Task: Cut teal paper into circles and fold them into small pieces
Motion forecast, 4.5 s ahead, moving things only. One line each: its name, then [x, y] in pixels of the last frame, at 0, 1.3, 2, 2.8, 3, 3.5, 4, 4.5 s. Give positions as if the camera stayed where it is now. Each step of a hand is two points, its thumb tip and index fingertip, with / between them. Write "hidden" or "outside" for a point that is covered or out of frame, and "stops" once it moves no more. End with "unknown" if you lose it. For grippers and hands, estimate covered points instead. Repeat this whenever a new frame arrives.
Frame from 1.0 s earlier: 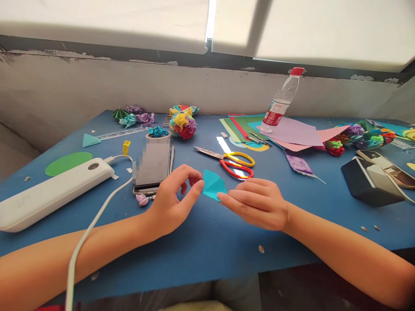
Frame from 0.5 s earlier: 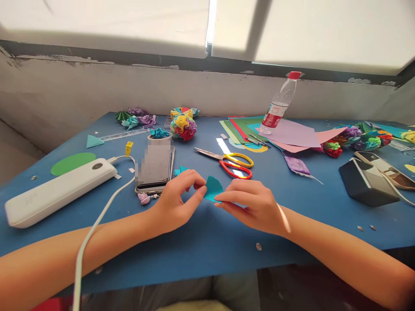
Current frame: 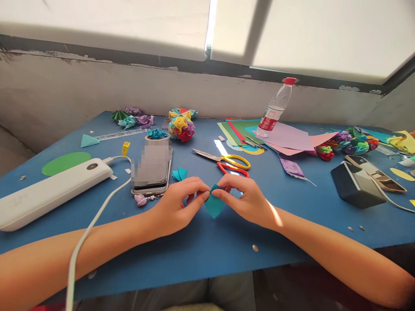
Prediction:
folded teal paper circle: [215, 202] [217, 212] [210, 199] [209, 185] [209, 186] [211, 193] [209, 193] [207, 196]
left hand: [207, 195]/[208, 202] [209, 204]/[206, 214] [203, 191]/[198, 203] [204, 189]/[200, 203] [205, 190]/[203, 203] [205, 191]/[194, 203] [204, 187]/[196, 198] [203, 185]/[198, 197]
right hand: [214, 192]/[217, 194] [217, 192]/[215, 199] [203, 184]/[205, 187] [203, 192]/[205, 198] [204, 192]/[205, 196] [204, 197]/[210, 199] [203, 197]/[217, 200] [204, 196]/[215, 206]

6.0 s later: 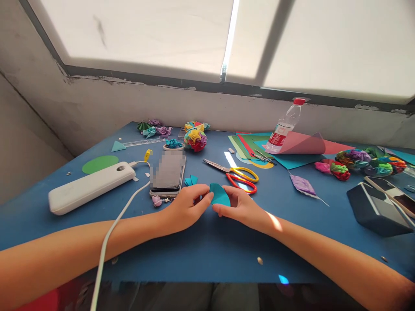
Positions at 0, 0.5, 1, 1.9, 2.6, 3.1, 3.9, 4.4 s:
folded teal paper circle: [220, 195] [220, 193] [211, 180] [213, 184] [219, 189] [221, 192] [220, 190] [217, 188]
left hand: [213, 194]/[202, 206] [214, 194]/[208, 207] [207, 181]/[199, 195] [208, 184]/[202, 198] [212, 188]/[202, 200] [215, 193]/[206, 206] [214, 191]/[211, 203] [212, 187]/[205, 200]
right hand: [212, 208]/[211, 199] [213, 205]/[215, 205] [228, 181]/[227, 186] [218, 196]/[215, 195] [217, 197]/[218, 173] [213, 201]/[215, 176] [216, 202]/[212, 188] [217, 195]/[216, 180]

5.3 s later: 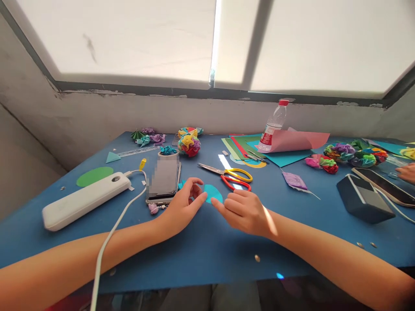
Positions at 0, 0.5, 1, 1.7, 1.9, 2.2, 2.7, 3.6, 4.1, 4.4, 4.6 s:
folded teal paper circle: [213, 194] [213, 196] [212, 201] [217, 206] [217, 205] [217, 205] [217, 205] [215, 205] [215, 199] stops
left hand: [207, 192]/[205, 186] [208, 194]/[204, 200] [209, 202]/[202, 212] [211, 209]/[203, 218] [212, 209]/[202, 219] [210, 207]/[204, 216] [211, 207]/[208, 215] [210, 209]/[207, 220] [211, 205]/[208, 217] [212, 205]/[213, 216] [211, 206]/[212, 215]
right hand: [219, 206]/[214, 204] [220, 212]/[211, 207] [215, 202]/[215, 195] [216, 197]/[220, 202] [216, 198]/[220, 202] [215, 198]/[221, 203] [214, 201]/[221, 205] [210, 207]/[219, 214] [209, 207]/[214, 213] [209, 212]/[211, 212] [210, 212]/[211, 211]

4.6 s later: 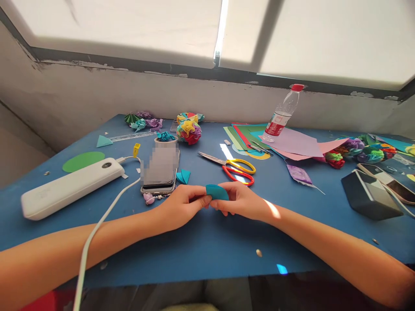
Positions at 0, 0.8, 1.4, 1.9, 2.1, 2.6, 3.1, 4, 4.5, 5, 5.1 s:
folded teal paper circle: [217, 193] [211, 184] [216, 190] [208, 178] [207, 176] [208, 182] [212, 191] [213, 190] [213, 189] [213, 185] [214, 185]
left hand: [212, 198]/[211, 208] [214, 192]/[208, 211] [212, 198]/[206, 212] [207, 187]/[199, 201] [211, 188]/[205, 197] [213, 192]/[208, 203] [214, 195]/[204, 208] [206, 189]/[203, 186] [210, 188]/[202, 193] [207, 182]/[204, 179] [206, 181]/[204, 177]
right hand: [211, 206]/[211, 204] [212, 200]/[213, 197] [212, 210]/[211, 204] [222, 185]/[219, 187] [222, 184]/[220, 186] [217, 197]/[223, 196] [213, 203]/[220, 205] [215, 186]/[221, 200] [217, 183]/[217, 193] [221, 199]/[217, 200] [222, 199]/[219, 202]

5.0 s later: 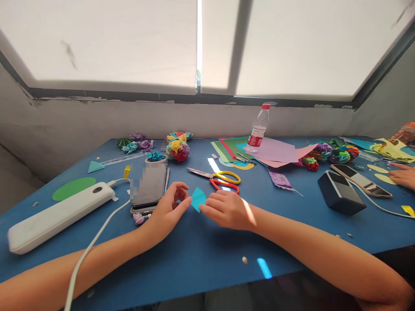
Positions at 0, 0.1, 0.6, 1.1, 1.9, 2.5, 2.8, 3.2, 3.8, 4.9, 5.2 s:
folded teal paper circle: [198, 199] [199, 198] [198, 199] [201, 209] [197, 202] [197, 202] [197, 196] [199, 197] [201, 199] [196, 211] [197, 208]
left hand: [192, 197]/[190, 195] [191, 196]/[190, 192] [193, 202]/[193, 206] [196, 210]/[194, 215] [196, 205]/[197, 208] [194, 203]/[193, 205] [192, 200]/[193, 195] [191, 202]/[195, 198] [191, 202]/[196, 200] [197, 217]/[196, 229] [196, 216]/[193, 229]
right hand: [205, 212]/[203, 213] [206, 211]/[205, 215] [204, 213]/[200, 213] [201, 205]/[206, 209] [201, 202]/[207, 208] [202, 204]/[202, 206] [206, 200]/[203, 201] [205, 199]/[203, 200] [204, 201]/[203, 202] [199, 208]/[205, 212] [197, 208]/[203, 212]

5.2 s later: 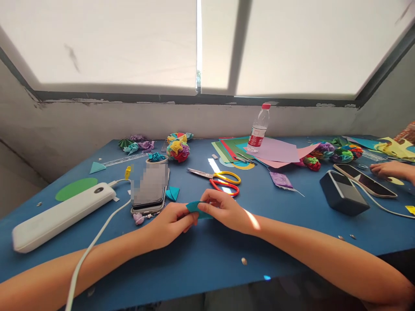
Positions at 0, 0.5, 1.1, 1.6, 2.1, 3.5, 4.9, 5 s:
folded teal paper circle: [196, 208] [197, 207] [198, 207] [196, 202] [193, 205] [188, 199] [199, 204] [201, 205]
left hand: [195, 216]/[193, 229] [197, 213]/[194, 228] [197, 213]/[196, 226] [196, 208]/[194, 221] [198, 210]/[192, 227] [191, 197]/[185, 206] [198, 208]/[195, 214] [197, 209]/[195, 216]
right hand: [196, 208]/[202, 212] [196, 218]/[193, 219] [199, 219]/[196, 219] [199, 210]/[208, 217] [199, 210]/[214, 220] [203, 215]/[196, 193] [202, 216]/[202, 209] [200, 216]/[200, 200]

